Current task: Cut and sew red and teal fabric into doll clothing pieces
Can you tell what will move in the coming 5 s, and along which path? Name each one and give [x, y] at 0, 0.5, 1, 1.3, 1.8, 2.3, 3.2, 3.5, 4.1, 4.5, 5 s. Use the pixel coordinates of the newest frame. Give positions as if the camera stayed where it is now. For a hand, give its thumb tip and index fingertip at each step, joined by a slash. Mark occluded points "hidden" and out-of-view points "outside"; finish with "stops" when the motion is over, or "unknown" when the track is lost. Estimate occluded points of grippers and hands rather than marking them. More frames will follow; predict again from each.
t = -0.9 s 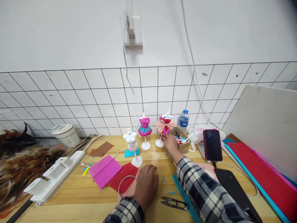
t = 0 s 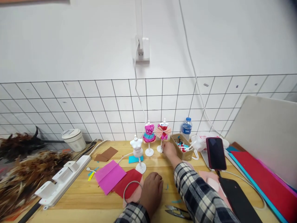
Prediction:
bare white mini mannequin: [138, 151] [139, 150] [142, 150] [159, 155] [161, 154] stops
left hand: [161, 181]/[163, 182] [141, 161]/[135, 155] [147, 159]/[147, 156] [161, 164]/[162, 162] [163, 165]/[163, 162] [162, 182]/[156, 165] [159, 215]/[163, 222] [156, 208]/[152, 206] [155, 206]/[150, 210] [159, 215]/[156, 210] outside
right hand: [163, 144]/[162, 145] [188, 222]/[177, 214] [187, 211]/[178, 208] [187, 211]/[179, 208] [185, 210]/[179, 209] [179, 201]/[178, 202] [169, 199]/[164, 193] [166, 195]/[162, 193] [160, 215]/[154, 207] [191, 221]/[183, 217] outside

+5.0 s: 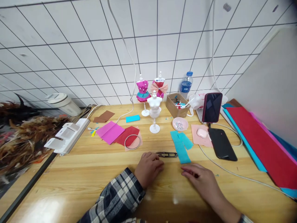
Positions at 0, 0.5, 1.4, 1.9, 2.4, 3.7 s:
left hand: [163, 169]/[165, 165] [156, 160]/[157, 160] [146, 148]/[147, 150] stops
right hand: [184, 172]/[182, 170] [164, 163]/[161, 163] [180, 99]/[178, 98] [169, 114]/[168, 112] [165, 121]/[167, 117] [175, 102]/[175, 102]

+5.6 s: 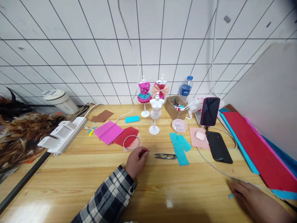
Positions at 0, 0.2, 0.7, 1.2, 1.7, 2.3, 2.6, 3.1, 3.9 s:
red fabric piece: [126, 136] [126, 136] [126, 136] [126, 136] [126, 136] [127, 141] [129, 143] [131, 165] [129, 165]
white looped cable: [131, 142] [131, 142] [131, 142] [131, 142] [131, 143] [98, 137] [106, 138] [108, 135] [108, 135]
peach fabric piece: [134, 144] [134, 144] [134, 144] [134, 144] [134, 144] [134, 144] [134, 144] [134, 144] [137, 133]
teal fabric sliver: [231, 196] [226, 161] [180, 96] hidden hidden hidden hidden hidden hidden
left hand: [148, 152]/[149, 153] [148, 153]/[149, 154] [146, 152]/[148, 152] [146, 151]/[148, 151] [131, 151]/[132, 149] [104, 143]/[105, 141] [110, 143]/[111, 141] [128, 152]/[127, 147] [123, 158]/[121, 149]
right hand: [234, 193]/[229, 190] [222, 161]/[222, 162] [181, 93]/[182, 95] [183, 97]/[182, 94] [169, 162]/[160, 159] [130, 152]/[129, 144] [136, 152]/[134, 151] [139, 161]/[140, 157] [135, 143]/[138, 143]

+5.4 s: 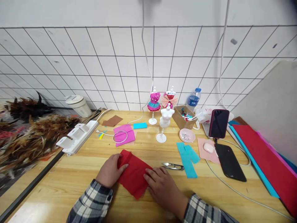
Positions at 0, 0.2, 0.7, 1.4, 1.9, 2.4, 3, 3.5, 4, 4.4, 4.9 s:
black thread snips: [173, 166] [173, 166] [170, 166] [176, 161] [183, 160] [165, 167] [169, 170] [167, 166] [166, 168] stops
red fabric piece: [134, 174] [134, 176] [138, 181] [145, 181] [143, 168] [145, 166] [146, 167] [147, 168] stops
left hand: [126, 164]/[124, 158] [121, 158]/[121, 159] [127, 167]/[132, 154] [137, 173]/[138, 167] [141, 166]/[144, 166] [145, 167]/[150, 160] [148, 170]/[148, 158] [149, 171]/[150, 160] [151, 173]/[151, 160] stops
right hand: [147, 187]/[143, 177] [153, 192]/[150, 182] [172, 168]/[169, 163] [172, 166]/[173, 165] [178, 160]/[175, 164] [163, 167]/[160, 174] [169, 162]/[171, 172] [167, 157]/[169, 168] [166, 160]/[167, 169] stops

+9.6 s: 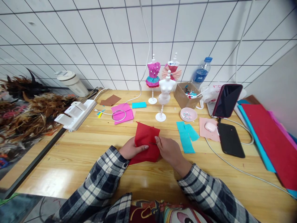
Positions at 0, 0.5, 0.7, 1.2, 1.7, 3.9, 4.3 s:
left hand: [149, 147]/[151, 139] [149, 148]/[152, 139] [150, 148]/[152, 140] [149, 147]/[152, 138] [148, 145]/[150, 135] [148, 145]/[150, 133] [147, 143]/[150, 130]

